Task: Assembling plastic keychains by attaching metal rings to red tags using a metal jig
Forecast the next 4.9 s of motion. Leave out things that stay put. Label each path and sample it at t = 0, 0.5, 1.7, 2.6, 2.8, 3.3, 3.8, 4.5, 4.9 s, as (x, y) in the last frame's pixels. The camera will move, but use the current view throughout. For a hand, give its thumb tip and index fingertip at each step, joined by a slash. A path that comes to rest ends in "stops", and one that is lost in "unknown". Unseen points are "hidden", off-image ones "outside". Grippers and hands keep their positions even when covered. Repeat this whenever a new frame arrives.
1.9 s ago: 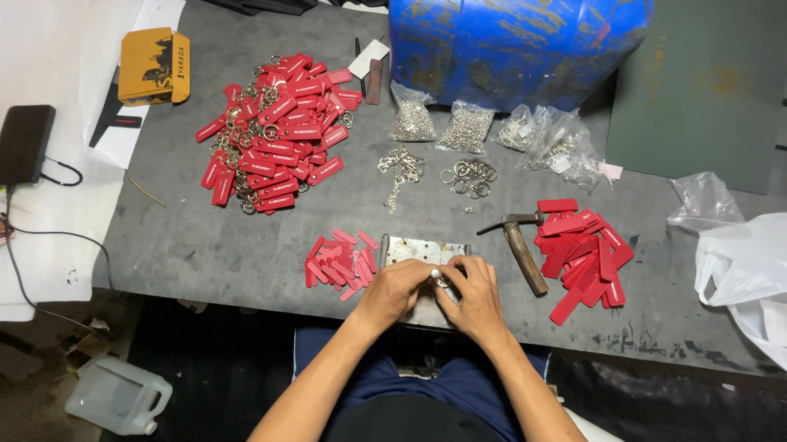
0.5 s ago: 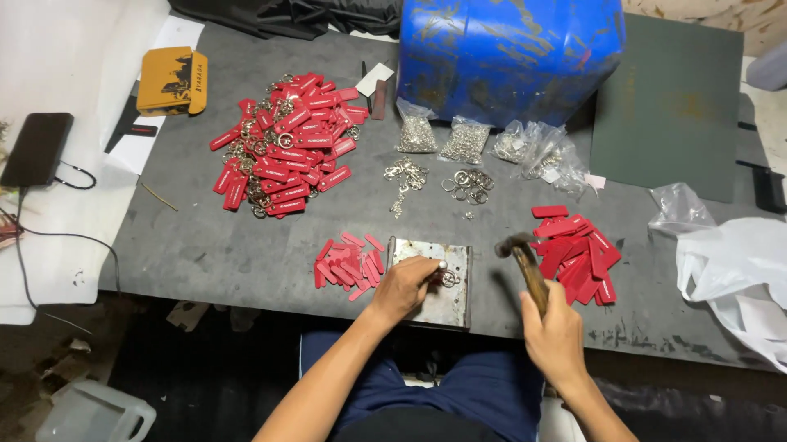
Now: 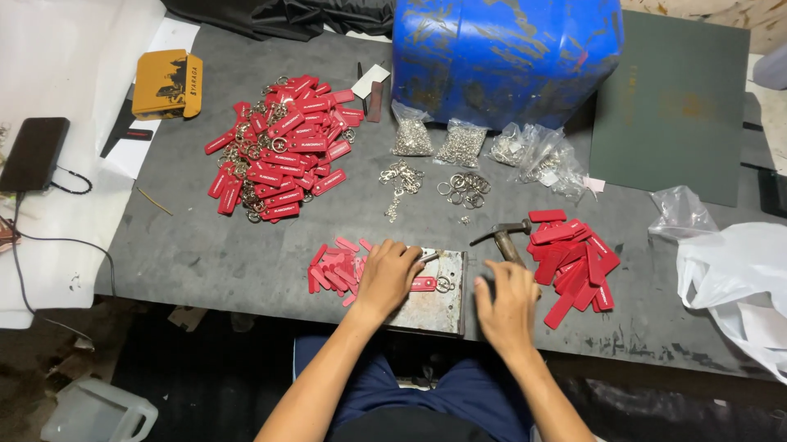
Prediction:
metal punch rod: (427, 259) (434, 276) (434, 292) (431, 280) (425, 278) stops
assembled red keychain: (428, 284) (439, 295) (424, 276) (411, 288) (412, 289) (414, 290) (429, 305) (429, 298) (417, 298)
left hand: (422, 264)/(418, 257) (434, 292)/(429, 292) (426, 278)/(428, 275) (412, 291)/(416, 287) (414, 292)/(418, 289) (417, 292)/(421, 289) (433, 306)/(438, 302) (436, 299)/(442, 296) (422, 296)/(425, 296)
right hand: (479, 283)/(486, 263) (457, 302)/(454, 300) (440, 309)/(440, 289) (451, 285)/(457, 270) (449, 281)/(452, 273) (453, 284)/(458, 269) (449, 291)/(445, 291) (461, 283)/(451, 273) (450, 283)/(446, 289)

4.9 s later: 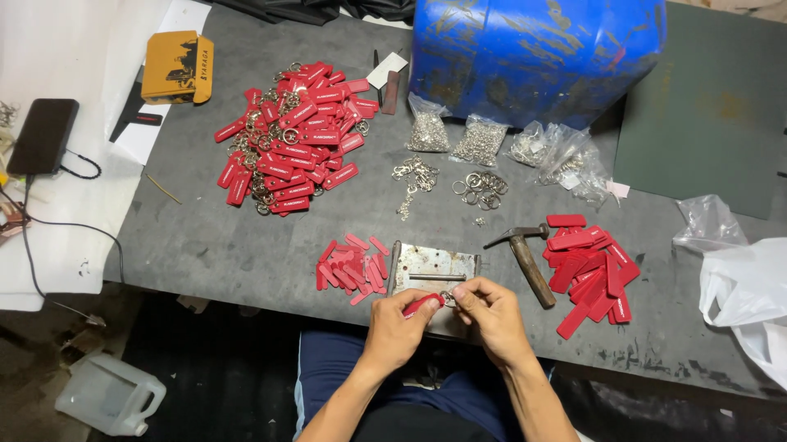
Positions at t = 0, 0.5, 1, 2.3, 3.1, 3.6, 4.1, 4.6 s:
assembled red keychain: (429, 301) (397, 289) (307, 172) hidden hidden hidden hidden hidden
small red strap: hidden hidden hidden (428, 288) (433, 298) (436, 304) stops
red rectangular tag: hidden hidden hidden hidden (545, 315) (407, 294) (421, 306) (424, 309)
left hand: (434, 300)/(437, 299) (388, 279)/(390, 262) (269, 173)/(269, 167) (418, 285)/(419, 286) (464, 303)/(468, 296) (403, 291)/(409, 288) (413, 300)/(427, 301) (426, 309)/(437, 303)
right hand: (464, 287)/(460, 293) (406, 298)/(399, 295) (337, 167)/(331, 159) (439, 291)/(438, 288) (548, 328)/(548, 321) (447, 313)/(451, 306) (456, 302)/(452, 296) (457, 299)/(453, 293)

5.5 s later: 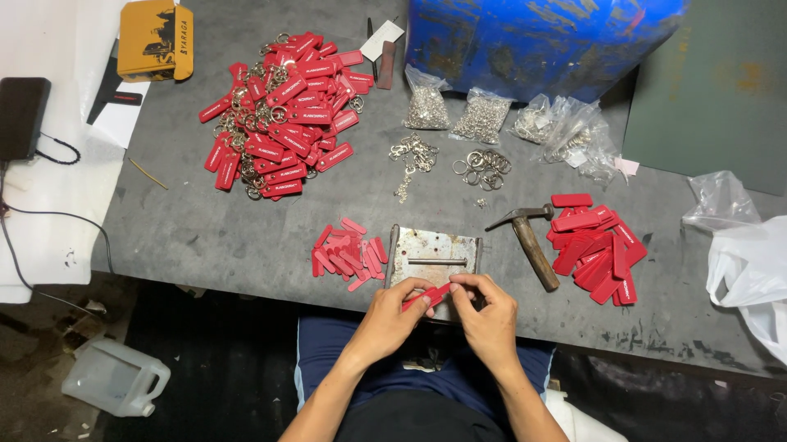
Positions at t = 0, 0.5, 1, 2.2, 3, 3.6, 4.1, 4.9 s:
small red strap: (440, 291) (437, 284) (418, 267) (429, 249) (436, 258) (441, 260) (433, 250) (408, 218)
red rectangular tag: (422, 300) (415, 297) (396, 282) (407, 269) (416, 276) (428, 269) (412, 264) (387, 237)
left hand: (427, 300)/(435, 294) (419, 296)/(428, 288) (399, 281)/(408, 277) (415, 265)/(420, 262) (419, 276)/(426, 271) (428, 275)/(433, 265) (415, 260)/(422, 269) (392, 232)/(399, 237)
right hand: (455, 287)/(451, 281) (466, 276)/(463, 269) (484, 216)/(485, 213) (425, 261)/(424, 264) (428, 271)/(441, 252) (446, 258)/(441, 254) (438, 248)/(434, 256) (465, 176)/(464, 177)

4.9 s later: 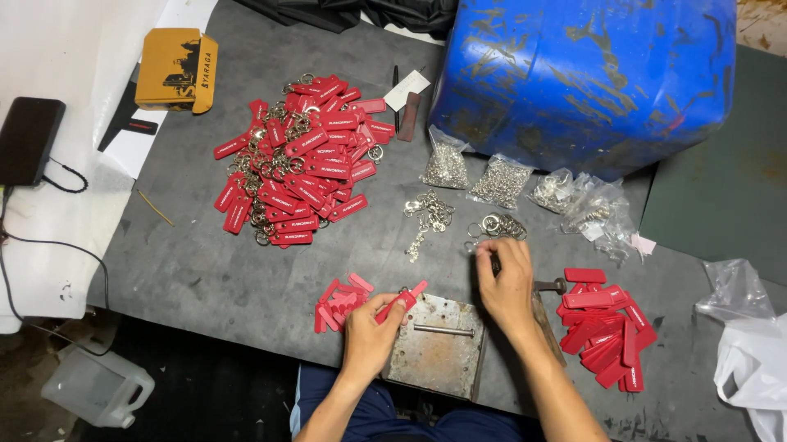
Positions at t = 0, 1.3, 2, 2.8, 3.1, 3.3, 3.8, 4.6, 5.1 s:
small red strap: (418, 289) (402, 294) (405, 308) (390, 298) (403, 307) (404, 323) (398, 338) (392, 327) (394, 328)
red rectangular tag: (395, 307) (381, 312) (381, 327) (369, 317) (380, 323) (386, 331) (383, 342) (377, 335) (379, 335)
metal key ring: hidden hidden hidden (435, 247) (419, 293) (407, 322) hidden hidden hidden
left hand: (401, 302)/(407, 307) (386, 308)/(394, 313) (387, 323)/(392, 331) (372, 314)/(378, 319) (385, 320)/(392, 326) (390, 326)/(398, 332) (396, 337)/(397, 340) (385, 331)/(388, 336) (388, 332)/(390, 335)
right hand: (480, 252)/(479, 251) (435, 286)/(433, 286) (434, 281)/(430, 276) (434, 252)/(433, 247) (426, 293)/(421, 290) (416, 319)/(409, 317) (409, 335)/(403, 330) (425, 241)/(421, 232) (430, 235)/(434, 239)

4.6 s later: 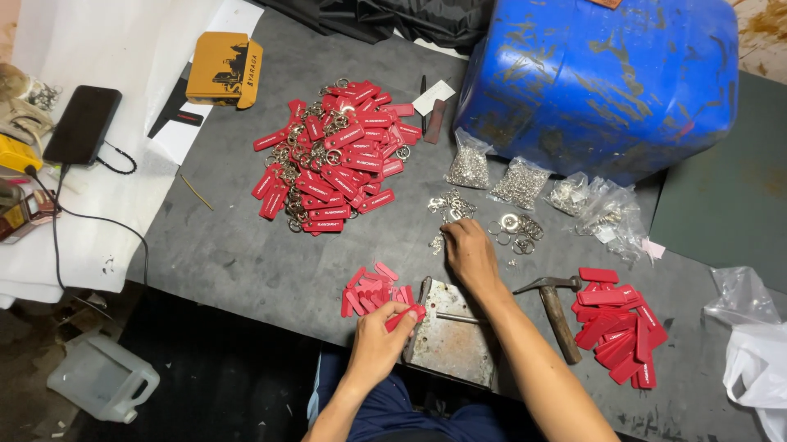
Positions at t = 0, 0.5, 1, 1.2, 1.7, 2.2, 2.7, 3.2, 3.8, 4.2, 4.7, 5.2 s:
small red strap: (419, 311) (421, 312) (428, 325) (438, 334) (463, 369) (472, 386) (477, 382) (479, 384) (481, 382) stops
red rectangular tag: (405, 318) (407, 318) (415, 331) (425, 341) (448, 371) (458, 384) (462, 381) (465, 384) (465, 382) stops
metal key ring: hidden hidden hidden hidden (463, 360) (485, 383) (483, 378) stops
metal swivel clasp: hidden (453, 228) hidden hidden hidden (493, 385) (486, 383) (488, 384) (491, 384) (490, 382) (491, 382) (494, 377)
left hand: (413, 314)/(415, 319) (416, 315)/(417, 319) (423, 327)/(424, 333) (432, 338)/(433, 343) (455, 371)/(461, 375) (466, 384)/(468, 396) (473, 384)/(469, 394) (483, 397)/(471, 393) (471, 385)/(468, 394) (470, 383)/(468, 393) (471, 381)/(469, 390) (471, 378)/(471, 386)
right hand: (449, 236)/(445, 228) (452, 231)/(457, 235) (465, 302)/(467, 301) (468, 341)/(471, 339) (473, 371)/(465, 361) (477, 391)/(475, 376) (486, 383)/(477, 368) (486, 385)/(480, 374) (488, 385)/(484, 367) (500, 377)/(489, 366) (499, 375)/(496, 365) (501, 383)/(492, 363)

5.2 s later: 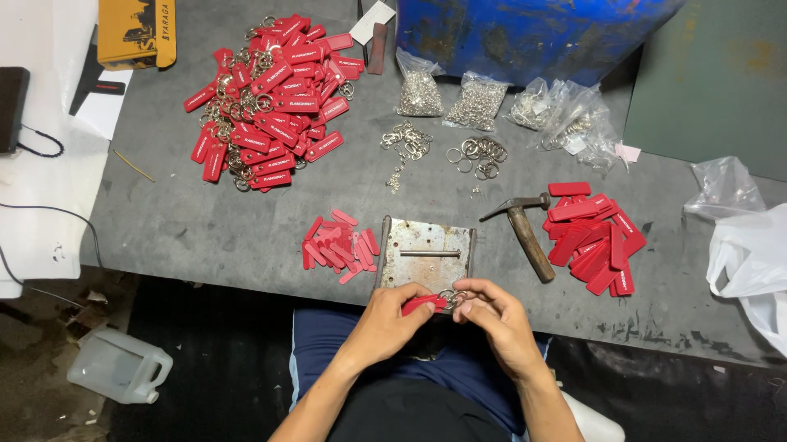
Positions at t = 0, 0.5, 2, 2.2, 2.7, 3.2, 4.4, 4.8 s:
small red strap: (439, 302) (447, 304) (453, 311) (447, 308) (456, 307) (458, 313) (442, 309) (439, 309)
red rectangular tag: (422, 304) (427, 306) (434, 314) (430, 312) (437, 309) (437, 313) (431, 312) (425, 312)
metal key ring: (449, 298) (460, 297) (465, 307) (458, 307) (468, 304) (467, 310) (459, 304) (456, 305)
metal swivel clasp: (457, 301) (463, 294) (471, 307) (473, 308) (476, 311) (480, 314) (474, 308) (470, 309)
left hand: (431, 304)/(433, 312) (440, 306)/(447, 306) (451, 320)/(448, 314) (449, 312)/(448, 312) (449, 309)/(453, 309) (448, 314)/(458, 309) (429, 306)/(428, 327) (429, 306)/(428, 324)
right hand: (463, 305)/(455, 288) (463, 303)/(458, 285) (467, 305)/(461, 296) (463, 305)/(456, 297) (471, 298)/(466, 291) (461, 303)/(457, 294) (448, 308)/(450, 298) (444, 306)/(447, 301)

